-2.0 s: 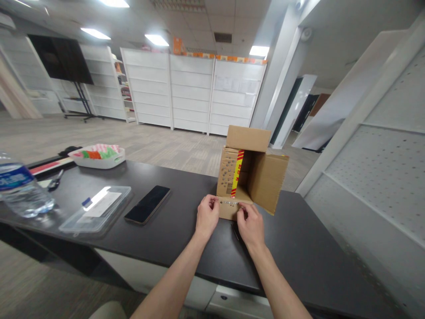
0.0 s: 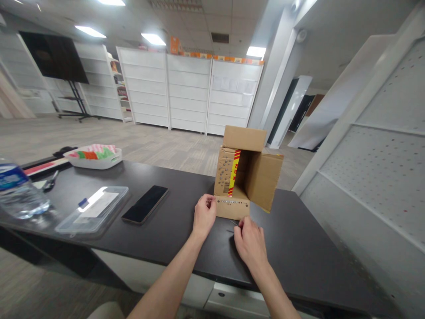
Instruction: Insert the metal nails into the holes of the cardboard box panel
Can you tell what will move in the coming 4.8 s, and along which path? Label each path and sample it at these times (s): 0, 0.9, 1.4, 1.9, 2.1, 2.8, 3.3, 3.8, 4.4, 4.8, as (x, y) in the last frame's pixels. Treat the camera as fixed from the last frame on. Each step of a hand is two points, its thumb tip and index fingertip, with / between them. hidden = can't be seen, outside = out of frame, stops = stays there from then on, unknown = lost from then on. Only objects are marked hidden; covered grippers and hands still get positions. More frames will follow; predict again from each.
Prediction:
metal nail: (233, 230) (242, 217) (243, 204) (243, 202) (242, 201) (239, 203) (238, 204) hidden hidden hidden
right hand: (241, 226)/(239, 229) (244, 216)/(244, 216) (246, 206)/(245, 206) (245, 205)/(242, 200) (245, 204)/(242, 196) (243, 205)/(241, 204) (242, 207)/(238, 206) (237, 210)/(231, 204) (237, 210)/(233, 204) (239, 210)/(235, 205)

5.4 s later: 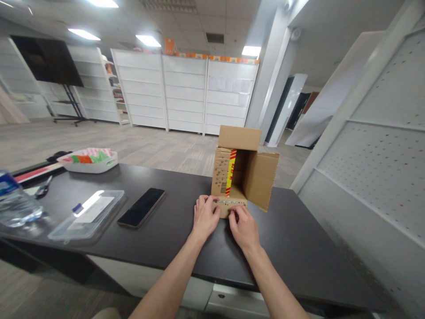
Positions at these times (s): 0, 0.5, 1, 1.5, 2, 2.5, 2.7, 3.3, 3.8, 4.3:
metal nail: hidden hidden hidden (220, 203) (218, 202) (216, 217) (217, 223) (220, 234) (219, 232) hidden
left hand: (216, 207)/(218, 201) (218, 209)/(219, 202) (218, 208)/(218, 203) (218, 205)/(219, 203) (217, 203)/(218, 201) (215, 219)/(218, 217) (215, 229)/(219, 229) (216, 240)/(221, 242) (215, 236)/(223, 239) (212, 233)/(217, 236)
right hand: (233, 212)/(229, 212) (228, 218)/(226, 218) stops

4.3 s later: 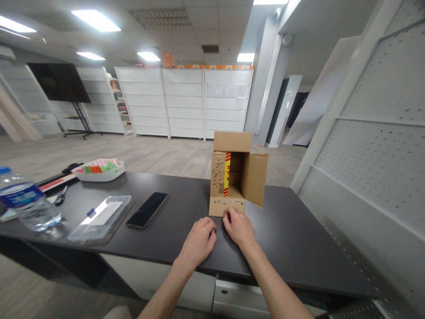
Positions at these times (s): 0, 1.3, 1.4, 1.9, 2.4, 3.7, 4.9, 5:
metal nail: hidden hidden hidden (221, 203) (221, 203) (215, 226) stops
left hand: (212, 231)/(217, 233) (215, 213)/(218, 208) (216, 209)/(219, 203) (220, 208)/(220, 201) (220, 204)/(220, 202) (215, 228)/(218, 228) (215, 228)/(214, 224) (213, 229)/(214, 224)

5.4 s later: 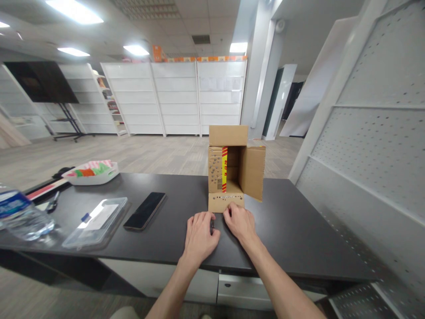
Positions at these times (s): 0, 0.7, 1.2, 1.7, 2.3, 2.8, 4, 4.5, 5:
left hand: (211, 230)/(215, 222) (213, 229)/(217, 222) (219, 227)/(220, 219) (219, 228)/(221, 223) (216, 228)/(221, 222) (215, 228)/(220, 223) (211, 227)/(218, 220) (196, 204)/(197, 200) (196, 199)/(195, 198)

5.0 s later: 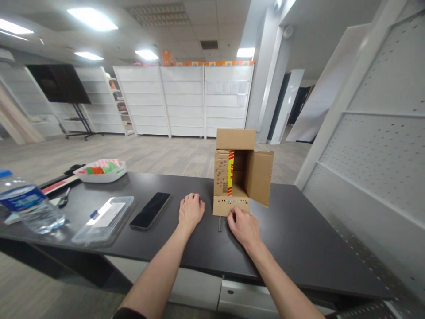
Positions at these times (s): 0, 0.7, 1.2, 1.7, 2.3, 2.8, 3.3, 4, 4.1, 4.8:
metal nail: hidden (229, 203) (227, 202) (225, 202) (221, 202) (223, 222) (224, 228) stops
right hand: (232, 213)/(233, 216) (230, 211)/(229, 205) (227, 204)/(228, 200) (226, 203)/(226, 202) (225, 201)/(224, 200) (225, 222)/(225, 225) (227, 232)/(224, 235) (226, 233)/(223, 236) (226, 233)/(223, 236) (226, 232)/(221, 229)

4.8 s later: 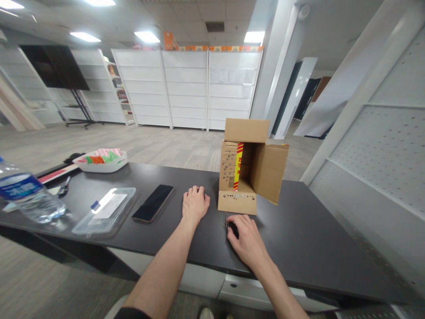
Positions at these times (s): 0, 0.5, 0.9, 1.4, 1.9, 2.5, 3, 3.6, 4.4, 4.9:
metal nail: hidden hidden hidden (234, 197) (234, 198) (233, 197) (232, 196) (232, 216) (229, 223) (229, 223)
right hand: (232, 229)/(227, 225) (232, 228)/(226, 224) (232, 224)/(228, 220) (235, 204)/(233, 197) (234, 202)/(233, 198) (235, 199)/(234, 198) (235, 197)/(235, 197) (235, 218)/(234, 221) (232, 227)/(231, 230) (233, 229)/(231, 231)

